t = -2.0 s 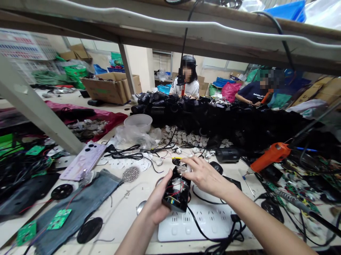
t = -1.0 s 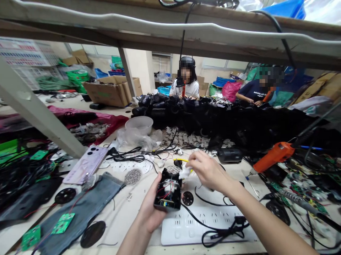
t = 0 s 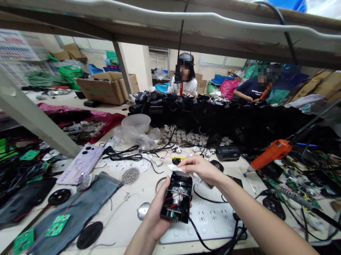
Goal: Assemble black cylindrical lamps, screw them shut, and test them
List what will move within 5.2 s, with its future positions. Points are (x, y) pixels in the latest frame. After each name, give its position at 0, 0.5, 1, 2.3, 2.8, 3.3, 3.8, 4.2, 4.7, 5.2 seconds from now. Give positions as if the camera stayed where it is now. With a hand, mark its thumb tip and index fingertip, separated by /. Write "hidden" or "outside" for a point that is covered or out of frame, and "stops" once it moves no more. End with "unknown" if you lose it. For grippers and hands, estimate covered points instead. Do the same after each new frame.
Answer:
black cylindrical lamp body with power cord: (177, 196) (179, 206) (183, 195) (188, 196) (184, 193) (177, 185) (179, 187) (181, 185) stops
black curved lamp cover: (216, 166) (216, 166) (209, 173) (210, 165) (210, 166) (208, 178) stops
small white tissue: (176, 169) (163, 157) hidden hidden hidden hidden hidden hidden hidden hidden
left hand: (171, 176)/(184, 180) (178, 184)/(186, 185) (178, 178)/(190, 184) (181, 177)/(196, 186) (176, 175)/(189, 180) (165, 175)/(174, 170) (167, 177)/(172, 171) (170, 175)/(172, 170) (172, 173)/(180, 172) (174, 173)/(183, 173)
right hand: (182, 171)/(177, 171) (171, 154)/(168, 151) (208, 182)/(211, 161) (210, 170)/(209, 152) (206, 174)/(209, 155) (194, 206)/(196, 196) (197, 194)/(192, 200) (197, 198)/(190, 200) (202, 203)/(188, 197) (207, 183)/(203, 177)

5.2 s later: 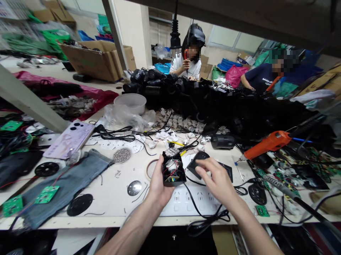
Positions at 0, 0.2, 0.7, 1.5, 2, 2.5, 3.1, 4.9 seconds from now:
black cylindrical lamp body with power cord: (173, 169) (173, 170) (174, 171) (180, 172) (181, 171) (181, 172) (189, 176) (195, 221)
black curved lamp cover: (198, 163) (197, 164) (190, 162) (184, 167) (185, 168) (186, 168) (192, 169) (202, 215)
left hand: (165, 156)/(175, 157) (165, 156)/(176, 157) (169, 157)/(179, 160) (173, 154)/(186, 160) (173, 155)/(187, 162) (176, 154)/(188, 160) (201, 183)/(192, 158) (195, 202)/(197, 200)
right hand: (197, 168)/(194, 163) (197, 175)/(203, 151) (193, 184)/(194, 146) (189, 183)/(186, 151) (189, 185)/(184, 153) (190, 185)/(183, 153) (198, 180)/(201, 144) (237, 199)/(231, 198)

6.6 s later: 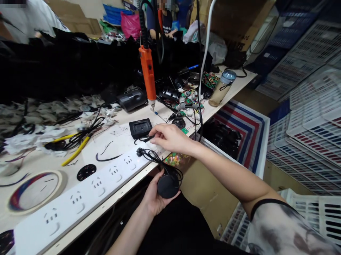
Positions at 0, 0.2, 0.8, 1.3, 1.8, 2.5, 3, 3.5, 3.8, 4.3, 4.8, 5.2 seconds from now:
black cylindrical lamp body with power cord: (168, 186) (167, 186) (168, 185) (166, 186) (166, 186) (167, 185) (165, 190) (107, 217) (96, 194) (62, 184) (61, 184) (68, 175)
black curved lamp cover: (170, 179) (170, 179) (170, 178) (168, 178) (169, 178) (169, 178) (168, 186) (119, 205) (109, 183) (80, 174) (80, 175) (72, 164)
right hand: (152, 141)/(150, 138) (153, 142)/(152, 143) outside/(129, 247) outside/(132, 246) outside/(128, 241) (118, 247)/(124, 233) (148, 229)/(146, 229) (157, 154)/(150, 157) (149, 159)/(146, 166) (151, 160)/(149, 167) (147, 138)/(143, 141) (76, 160)/(87, 131)

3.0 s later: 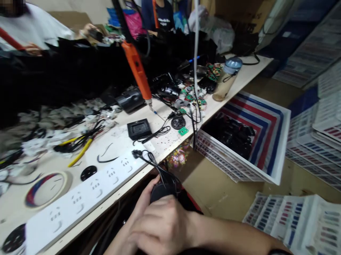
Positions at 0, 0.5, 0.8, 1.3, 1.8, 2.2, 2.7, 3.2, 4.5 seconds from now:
black cylindrical lamp body with power cord: (163, 193) (93, 224) (87, 198) (57, 187) (55, 187) (57, 179) (74, 158) (78, 156) (99, 149)
black curved lamp cover: (165, 188) (107, 211) (99, 187) (74, 177) (73, 178) (62, 169) (71, 154) (74, 153) (97, 144)
orange electric screwdriver: (137, 72) (137, 72) (137, 72) (137, 72) (137, 72) (137, 72) (137, 72) (137, 72) (63, 78)
left hand: (161, 178)/(164, 185) (87, 213)/(101, 199) (73, 183)/(97, 179) (53, 180)/(60, 178) (48, 184)/(64, 175) (61, 179)/(67, 153) (80, 167)/(78, 156) (86, 159)/(81, 152) (92, 148)/(96, 138)
right hand: (130, 241)/(133, 238) (148, 157)/(142, 160) (143, 161)/(140, 169) (145, 162)/(143, 170) (138, 140)/(136, 143) (63, 165)/(80, 135) (63, 141)/(71, 133) (61, 134)/(75, 138) (66, 68)/(82, 84)

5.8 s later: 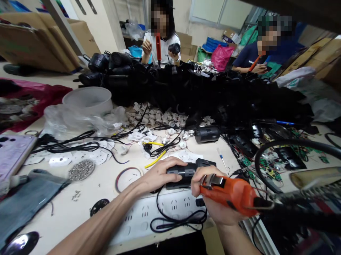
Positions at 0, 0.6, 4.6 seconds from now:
orange electric screwdriver: (240, 175) (236, 162) (257, 138)
left hand: (180, 177)/(189, 167) (180, 181)/(185, 164) (181, 196)/(176, 170)

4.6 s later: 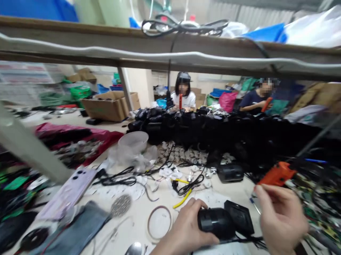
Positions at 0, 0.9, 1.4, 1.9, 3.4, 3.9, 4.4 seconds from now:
black cylindrical lamp body with power cord: (216, 226) (215, 218) (215, 221) (206, 211) (209, 215) (205, 204) (202, 192)
black curved lamp cover: (216, 220) (216, 211) (216, 214) (206, 204) (208, 210) (205, 199) (201, 188)
left hand: (219, 247)/(207, 211) (206, 234)/(214, 214) (202, 240)/(216, 221) (199, 226)/(203, 209) (148, 123)/(148, 124) (160, 115)/(158, 114) unknown
right hand: (253, 184)/(257, 184) (188, 132)/(190, 126) (189, 131)/(189, 124) (217, 216)/(204, 184) (214, 225)/(207, 199) unknown

